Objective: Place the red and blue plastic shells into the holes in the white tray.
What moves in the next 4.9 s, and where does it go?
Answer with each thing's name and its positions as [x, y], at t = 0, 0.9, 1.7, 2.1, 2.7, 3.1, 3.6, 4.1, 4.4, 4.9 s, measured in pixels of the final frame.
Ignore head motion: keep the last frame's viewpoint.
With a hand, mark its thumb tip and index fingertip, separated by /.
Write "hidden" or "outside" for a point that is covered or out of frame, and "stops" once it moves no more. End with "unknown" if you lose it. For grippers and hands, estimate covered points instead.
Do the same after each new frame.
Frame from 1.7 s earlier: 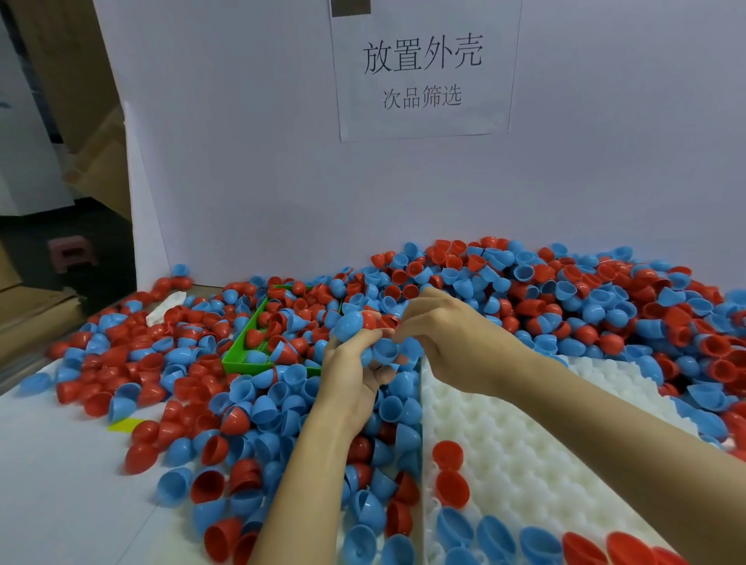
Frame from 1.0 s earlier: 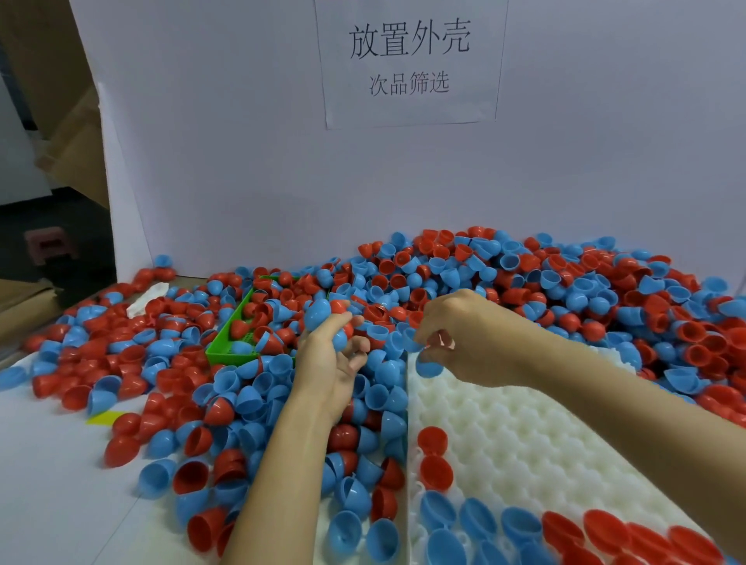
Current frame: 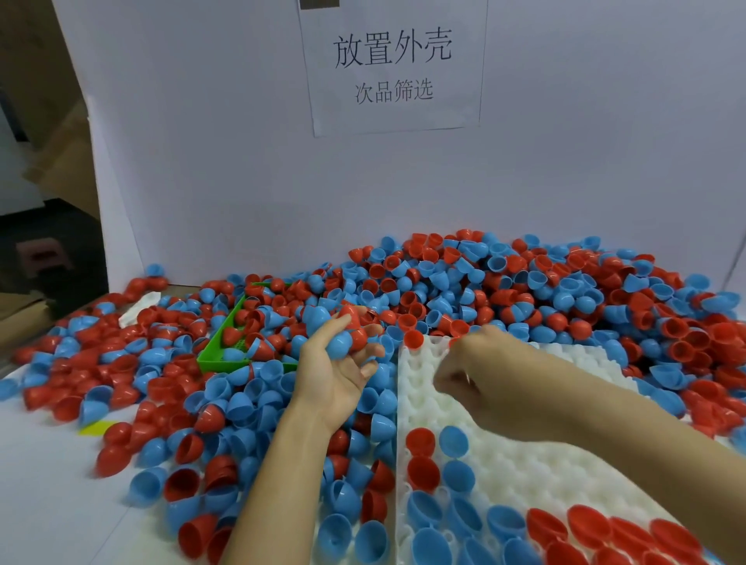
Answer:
red hinged plastic shell: [353, 326] [389, 308] [392, 340] [407, 339] [493, 465] stops
blue hinged plastic shell: [338, 344] hidden hidden hidden hidden [370, 348] [388, 336] [398, 320] [400, 331] [413, 330]
blue hinged plastic shell: [317, 322] [339, 322] [348, 327] [357, 329] [347, 328] [353, 328] hidden hidden hidden [388, 332]
left hand: [360, 317]/[373, 316] [376, 312]/[388, 308] [381, 320]/[389, 319] [392, 321]/[404, 321] [379, 323]/[379, 330] [387, 339]/[382, 334] [408, 338]/[407, 327] [393, 330]/[395, 314] [391, 327]/[400, 312] [392, 335]/[401, 316]
right hand: [449, 376]/[472, 401] [404, 299]/[392, 287] [380, 337]/[366, 318] [402, 333]/[395, 325] [489, 462]/[499, 459] [485, 443]/[497, 450] [389, 317]/[383, 307] [414, 312]/[396, 306] [410, 333]/[393, 315] [418, 313]/[409, 314]

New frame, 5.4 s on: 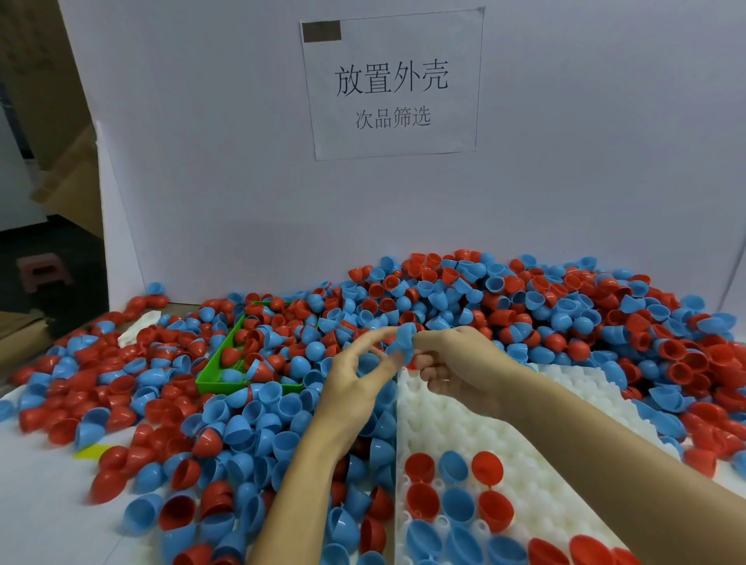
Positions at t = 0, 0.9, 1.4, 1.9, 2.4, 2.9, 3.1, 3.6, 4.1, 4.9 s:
blue hinged plastic shell: [403, 343] [468, 374] [525, 504] [526, 495] stops
blue hinged plastic shell: [382, 361] [373, 373] [383, 366] [420, 369] [439, 377] [561, 503] [561, 506] [563, 498] stops
left hand: [405, 342]/[404, 324] [372, 339]/[397, 337] [373, 359]/[392, 340] [411, 369]/[409, 351] [402, 346]/[415, 343] [398, 348]/[413, 351] [398, 349]/[413, 349] [375, 347]/[389, 346] [368, 359]/[368, 347] [373, 360]/[379, 351]
right hand: [406, 344]/[402, 350] [461, 369]/[467, 372] [512, 498]/[514, 483] [463, 381]/[448, 379] [432, 377]/[428, 365] [546, 499]/[565, 483] [545, 502]/[553, 483] [520, 384]/[505, 391] [441, 297]/[480, 251] [446, 278]/[456, 261]

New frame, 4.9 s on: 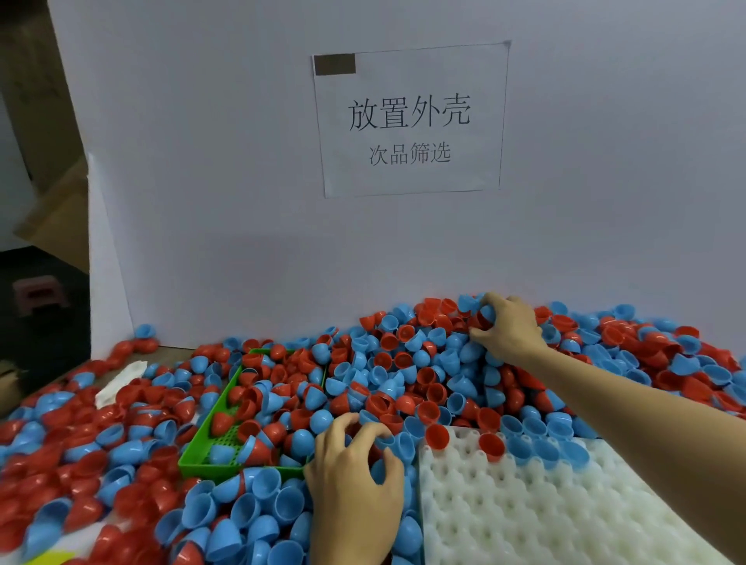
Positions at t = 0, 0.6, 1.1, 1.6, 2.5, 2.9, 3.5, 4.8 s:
handful of red and blue shells: [481, 312] [369, 303] [288, 445] [297, 447] [331, 466] [321, 473] [324, 477] [401, 489]
blue hinged plastic shell: hidden hidden hidden hidden [349, 478] [342, 487] [447, 470] outside
red hinged plastic shell: hidden hidden hidden [315, 429] hidden hidden [362, 453] [451, 481]
red plastic shell: hidden hidden hidden hidden hidden hidden [349, 500] [421, 525]
left hand: [391, 441]/[399, 432] [331, 403]/[315, 376] [266, 407]/[323, 396] [242, 416]/[287, 401] [297, 425]/[353, 413] [291, 430]/[345, 414] [293, 425]/[321, 423] [375, 426]/[411, 442]
right hand: [469, 329]/[478, 309] [349, 317]/[356, 308] [292, 415]/[288, 380] [355, 407]/[344, 374] [372, 463]/[353, 468] [380, 453]/[327, 452] [451, 448]/[457, 466] outside

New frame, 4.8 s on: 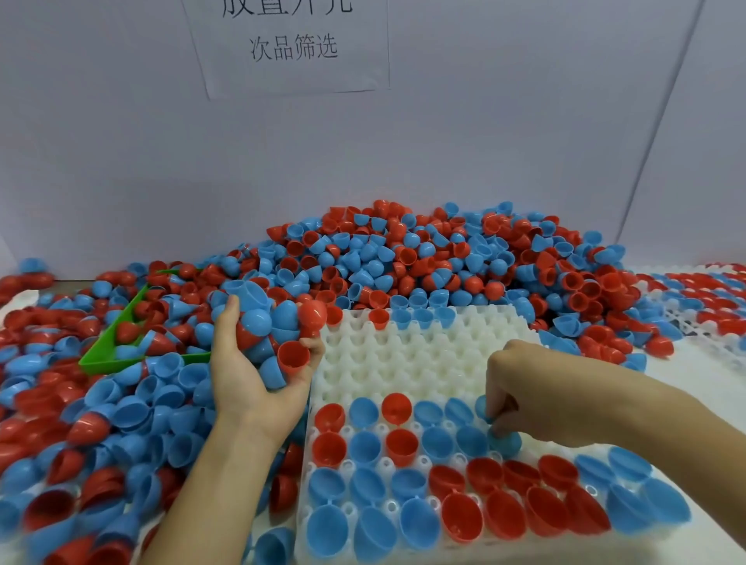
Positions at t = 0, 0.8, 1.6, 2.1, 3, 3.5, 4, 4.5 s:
red hinged plastic shell: [311, 317] [313, 312] [289, 314] [290, 314] [532, 411] [528, 420] stops
red plastic shell: [293, 356] [290, 357] [285, 364] [286, 366] [300, 369] [299, 369] [304, 358] [354, 302]
left hand: [249, 287]/[278, 294] [247, 289]/[291, 291] [245, 292]/[272, 296] [245, 292]/[276, 292] [258, 291]/[294, 301] [261, 289]/[292, 296] [251, 290]/[294, 295] [242, 295]/[275, 294]
right hand: [485, 424]/[496, 423] [312, 308]/[311, 314] [311, 319]/[298, 328] [285, 322]/[311, 299] [526, 407]/[516, 400] [522, 402]/[493, 378] [299, 353]/[314, 366] [344, 287]/[357, 303]

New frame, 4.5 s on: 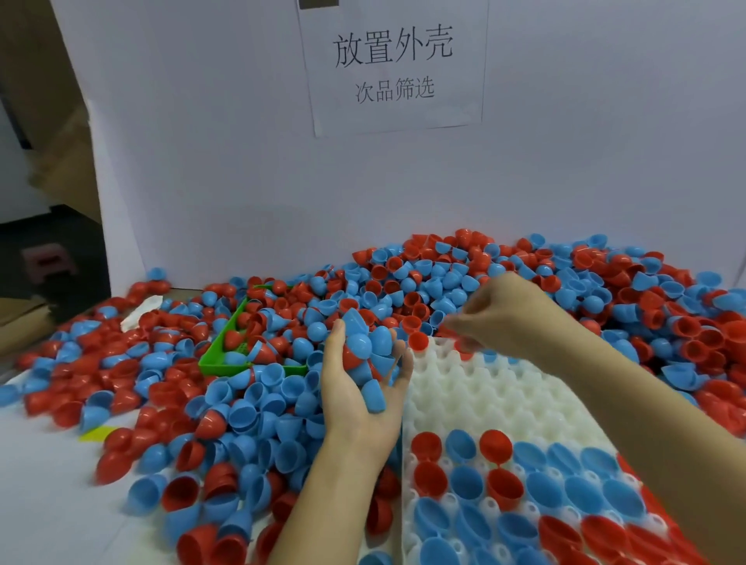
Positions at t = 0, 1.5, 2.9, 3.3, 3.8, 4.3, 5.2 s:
handful of red and blue shells: [367, 356] [374, 351] [379, 356] [380, 354] [399, 357] [383, 348] [370, 339]
blue hinged plastic shell: hidden [425, 334] [685, 428] [702, 494] [697, 489] stops
red hinged plastic shell: hidden [379, 342] [395, 358] [401, 362] [416, 364] [397, 367] [407, 366]
left hand: [351, 318]/[379, 319] [355, 319]/[375, 322] [370, 321]/[382, 332] [372, 322]/[385, 332] [394, 322]/[401, 328] [374, 316]/[376, 322] [374, 315]/[365, 329]
right hand: [440, 316]/[452, 333] [431, 341]/[419, 338] [654, 415]/[646, 413] [673, 479]/[662, 474] [586, 376]/[559, 372] [387, 350]/[387, 347] [393, 347]/[396, 363]

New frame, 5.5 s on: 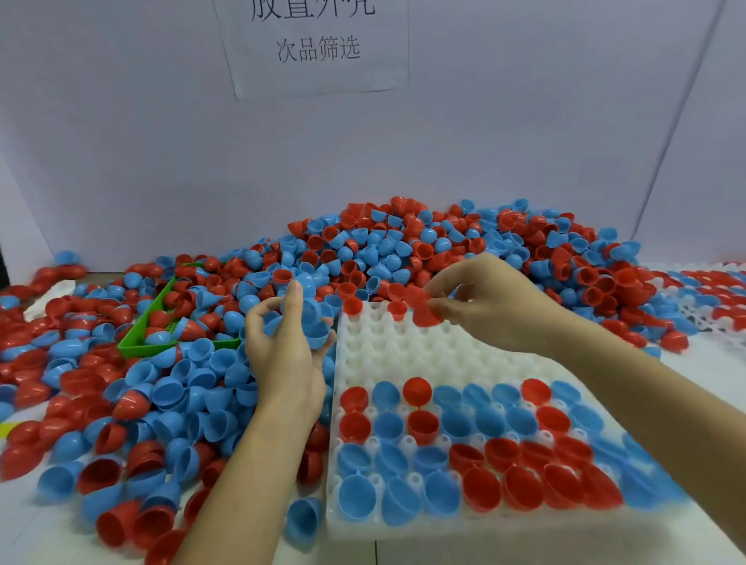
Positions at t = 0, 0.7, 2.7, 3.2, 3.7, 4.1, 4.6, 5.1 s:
handful of red and blue shells: [305, 317] [310, 319] [316, 328] [310, 322] [304, 315] [299, 310] [304, 306] [313, 299]
red hinged plastic shell: [421, 306] [604, 405] [594, 394] stops
blue hinged plastic shell: hidden hidden [322, 346] [335, 331] [348, 314] [349, 368] stops
left hand: [294, 280]/[290, 300] [297, 282]/[298, 301] [292, 291]/[330, 304] unknown
right hand: [422, 300]/[416, 308] [595, 399]/[574, 394] [355, 341]/[324, 348] unknown

